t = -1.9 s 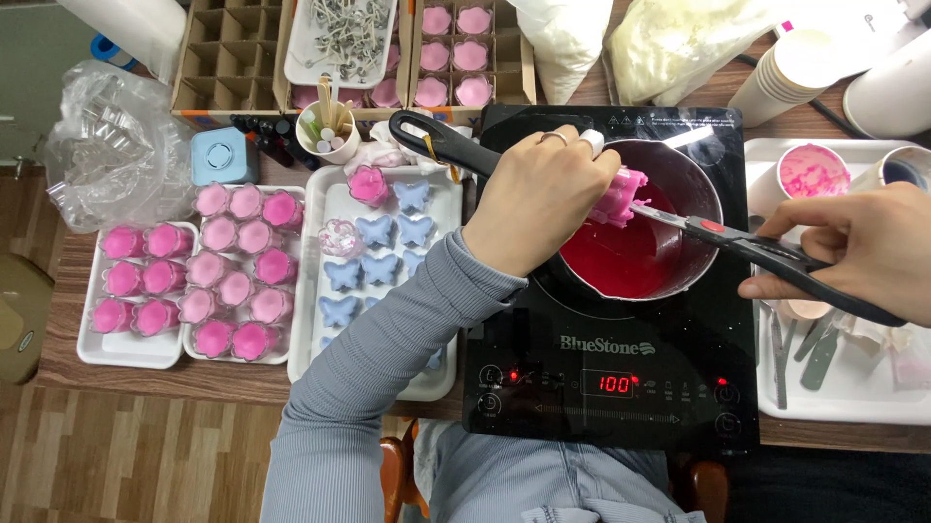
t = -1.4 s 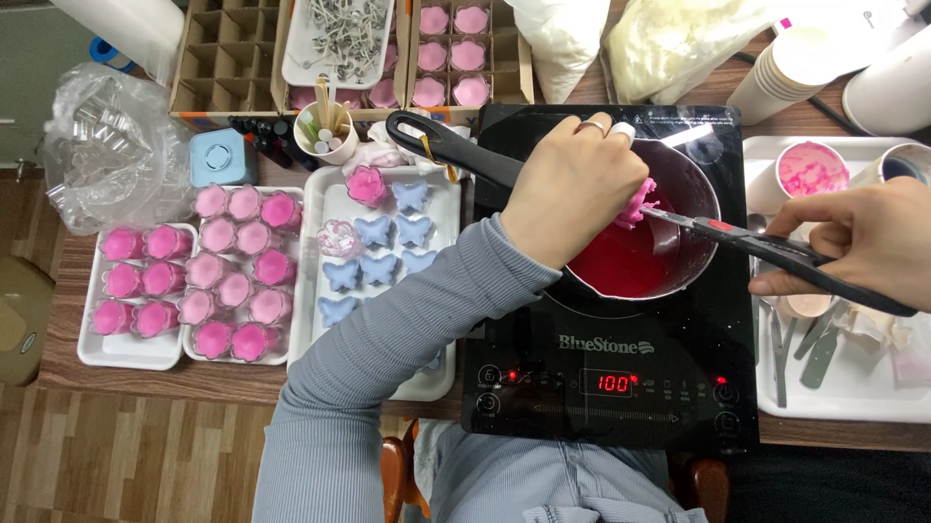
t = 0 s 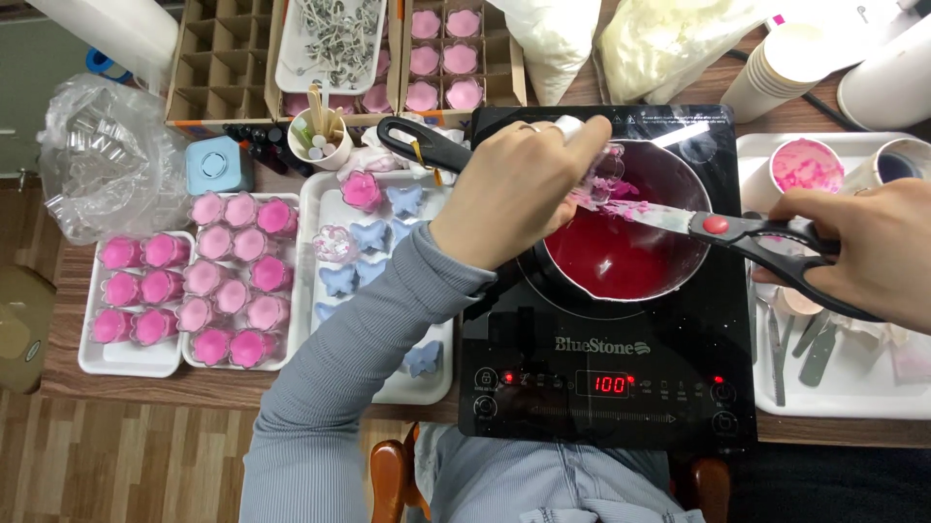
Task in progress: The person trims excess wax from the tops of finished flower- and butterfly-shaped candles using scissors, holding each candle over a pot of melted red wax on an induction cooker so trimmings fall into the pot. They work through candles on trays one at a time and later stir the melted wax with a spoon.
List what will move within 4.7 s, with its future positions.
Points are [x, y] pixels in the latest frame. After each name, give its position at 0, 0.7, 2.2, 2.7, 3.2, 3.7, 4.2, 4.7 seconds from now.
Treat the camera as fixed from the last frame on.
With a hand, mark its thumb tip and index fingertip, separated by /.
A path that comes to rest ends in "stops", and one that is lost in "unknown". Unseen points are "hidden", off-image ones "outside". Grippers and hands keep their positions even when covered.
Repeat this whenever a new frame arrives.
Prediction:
black-handled scissors with red pivot: [732, 230] [713, 228] [718, 235] [713, 245] [738, 237] [734, 243] [776, 208] [707, 216]
clear flower-shaped candle cup: [599, 177] [605, 203] [612, 205] [617, 204] [614, 198] [617, 190] [585, 171] [607, 192]
left hand: [554, 182]/[576, 145] [595, 186]/[612, 163] [596, 182]/[602, 172] [594, 189]/[624, 162] [592, 182]/[623, 157] [598, 175]/[623, 150] [569, 196]/[574, 139] [593, 172]/[594, 161]
right hand: [767, 283]/[787, 246] [728, 283]/[765, 247] [765, 285]/[777, 248] [730, 295]/[764, 244] [779, 282]/[775, 238] [767, 285]/[766, 243] [800, 264]/[816, 206] [774, 268]/[779, 227]

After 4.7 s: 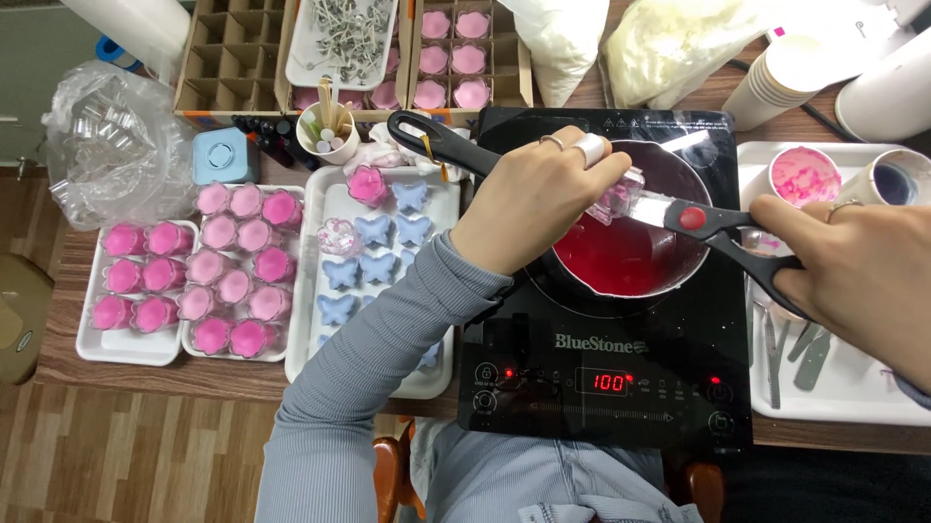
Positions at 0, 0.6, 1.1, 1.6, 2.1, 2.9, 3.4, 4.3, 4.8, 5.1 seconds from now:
black-handled scissors with red pivot: [708, 224] [726, 231] [735, 227] [728, 229] [743, 222] [736, 228] [746, 246] [716, 276] [697, 299] [688, 263]
clear flower-shaped candle cup: [614, 196] [609, 197] [608, 187] [600, 200] [597, 193] [591, 191] [591, 188] [596, 200] [606, 194] [610, 193]
left hand: [600, 176]/[602, 165] [588, 172]/[588, 170] [580, 180]/[588, 160] [590, 229]/[567, 188] [587, 220]/[579, 173] [586, 223]/[588, 156] [601, 224]/[583, 159] [578, 227]/[597, 161] [582, 215]/[621, 161] [591, 194]/[628, 160]
right hand: [772, 276]/[778, 236] [785, 275]/[792, 242] [782, 280]/[788, 231] [750, 282]/[775, 247] [767, 268]/[790, 238] [797, 272]/[797, 217] [735, 308]/[757, 278] [699, 322]/[729, 295] [683, 343]/[719, 313] [675, 312]/[719, 287]

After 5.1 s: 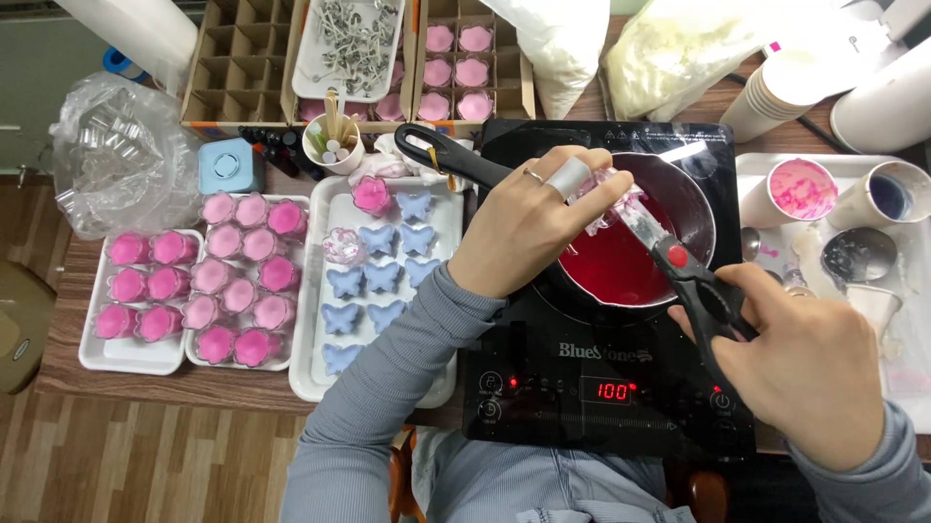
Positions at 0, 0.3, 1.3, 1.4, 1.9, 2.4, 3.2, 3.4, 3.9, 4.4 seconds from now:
black-handled scissors with red pivot: [685, 269] [680, 266] [691, 266] [694, 279] [703, 263] [709, 267] [709, 266] [688, 271] [646, 293] [499, 312]
clear flower-shaped candle cup: [607, 200] [609, 196] [621, 179] [619, 180] [610, 180] [590, 176] [589, 196] [595, 202] [566, 228] [424, 235]
left hand: [588, 202]/[624, 169] [592, 198]/[624, 166] [614, 188]/[632, 168] [603, 188]/[626, 165] [598, 180]/[619, 156] [567, 203]/[586, 141] [610, 236]/[581, 177] [614, 241]/[582, 183] [580, 264]/[551, 202] [433, 267]/[393, 215]
right hand: [673, 317]/[716, 292] [688, 311]/[717, 283] [705, 307]/[731, 280] [707, 320]/[741, 288] [707, 311]/[747, 274] [720, 309]/[750, 272] [687, 309]/[724, 274] [666, 336]/[677, 306] [642, 343]/[620, 326] [503, 367]/[495, 358]

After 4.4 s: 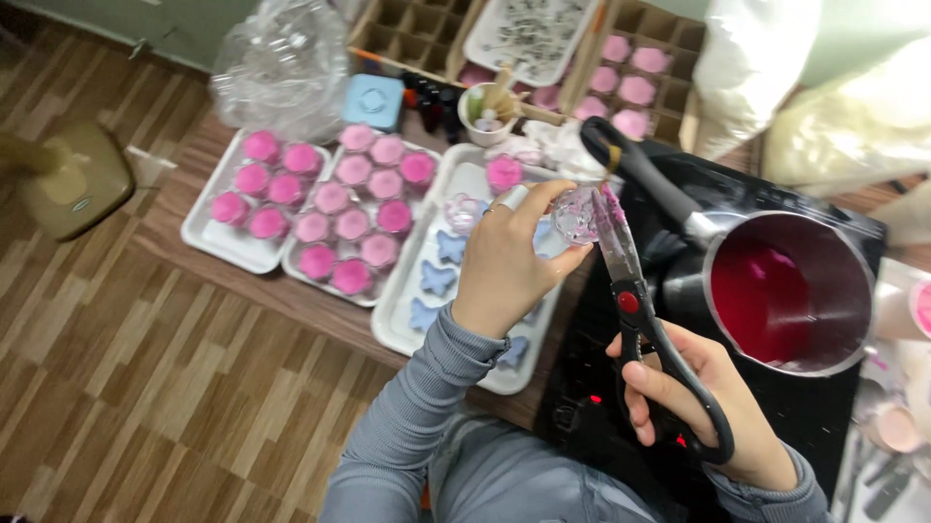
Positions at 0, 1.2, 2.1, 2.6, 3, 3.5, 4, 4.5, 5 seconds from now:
black-handled scissors with red pivot: [634, 312] [511, 231] [521, 229] [508, 236] [430, 262] [374, 295] [378, 297] [401, 291] [600, 309]
clear flower-shaped candle cup: [577, 215] [471, 169] [478, 171] [441, 170] stops
clear flower-shaped candle cup: [352, 276] [352, 276] [352, 276] [352, 276] [352, 276] [352, 276] [342, 290] [334, 285] [487, 259]
left hand: [586, 249]/[569, 185] [480, 193]/[462, 153] [495, 194]/[470, 156] [474, 213]/[449, 165] [387, 267]/[345, 226] [347, 313]/[300, 262] [352, 312]/[322, 271] [352, 295]/[312, 259] [503, 288]/[472, 227]
right hand: [628, 367]/[613, 356] [504, 261]/[510, 278] [512, 256]/[514, 274] [499, 264]/[503, 281] [427, 295]/[439, 308] [374, 326]/[381, 337] [380, 329]/[392, 341] [402, 338]/[405, 329] [597, 373]/[595, 335]

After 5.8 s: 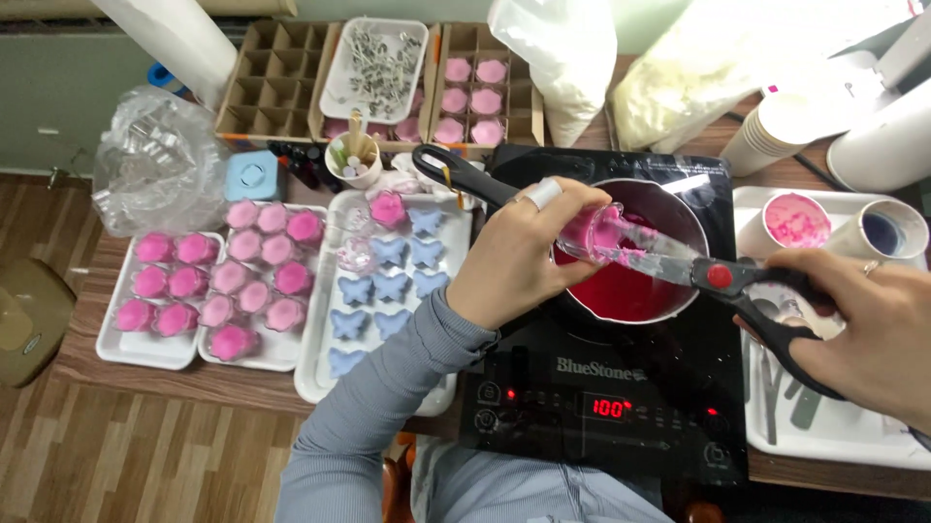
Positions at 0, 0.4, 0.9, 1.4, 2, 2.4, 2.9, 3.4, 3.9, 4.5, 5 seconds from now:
black-handled scissors with red pivot: [732, 280] [725, 271] [725, 266] [705, 257] [705, 249] [701, 247] [703, 246] [709, 245] [724, 253] [730, 255] [710, 245]
clear flower-shaped candle cup: [594, 232] [585, 227] [595, 232] [596, 228] [606, 232] [605, 228] [604, 229] [600, 228] [598, 224] [596, 214] [599, 211]
molded pink wax chunk: hidden hidden hidden hidden hidden hidden hidden [622, 228] [626, 229] [639, 245] [632, 249]
left hand: [602, 261]/[605, 201] [583, 259]/[597, 196] [585, 257]/[604, 197] [582, 260]/[604, 195] [591, 258]/[617, 199] [596, 253]/[616, 191] [599, 247]/[611, 199] [589, 244]/[610, 194] [587, 235]/[603, 197] [587, 237]/[604, 177] [588, 228]/[608, 170]
right hand: [754, 328]/[769, 277] [771, 314]/[778, 245] [768, 317]/[783, 247] [774, 306]/[780, 258] [746, 283]/[786, 251] [753, 280]/[796, 265] [770, 281]/[794, 259] [760, 280]/[772, 243] [758, 293]/[773, 258] [778, 273]/[788, 253] [762, 255]/[781, 240]

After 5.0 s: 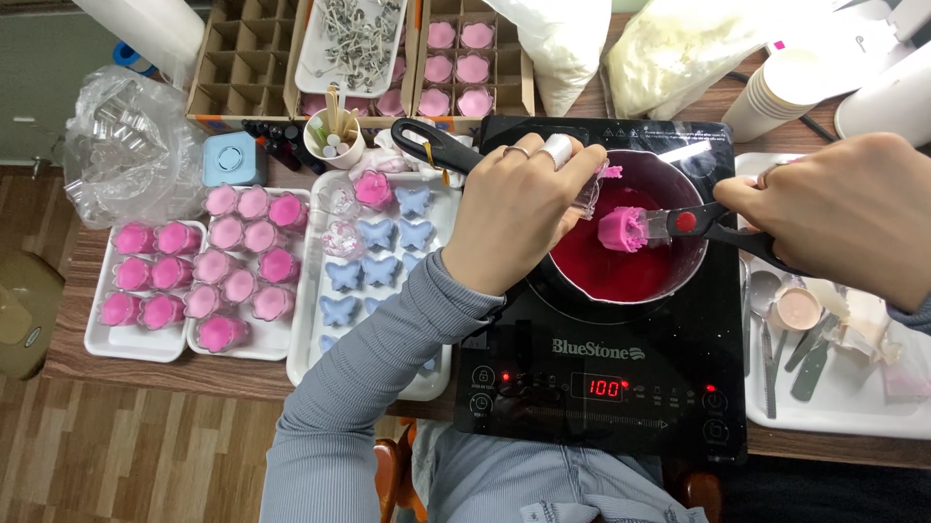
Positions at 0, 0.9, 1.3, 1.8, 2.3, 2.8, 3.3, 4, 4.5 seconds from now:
black-handled scissors with red pivot: [701, 222] [709, 210] [707, 216] [705, 195] [699, 187] [737, 190] [713, 201] [695, 194] [697, 195]
clear flower-shaped candle cup: [588, 192] [593, 189] [596, 185] [594, 186] [595, 185] [605, 186] [616, 198] [637, 200] [632, 200]
molded pink wax chunk: [623, 230] [633, 215] [636, 225] [639, 214] [629, 193] [636, 187] [631, 199] hidden hidden
left hand: [576, 210]/[595, 148] [576, 190]/[589, 160] [573, 168]/[586, 156] [571, 164]/[578, 162] [572, 174]/[580, 164] [591, 168]/[588, 170] [603, 174]/[595, 179] [626, 213]/[620, 180] [617, 179]/[612, 178]
right hand: [753, 230]/[772, 214] [751, 214]/[780, 203] [744, 220]/[781, 203] [749, 179]/[760, 157] [761, 174]/[772, 153] [792, 199]/[819, 172] [771, 198]/[796, 185] [763, 174]/[781, 166] [769, 168]/[780, 163]

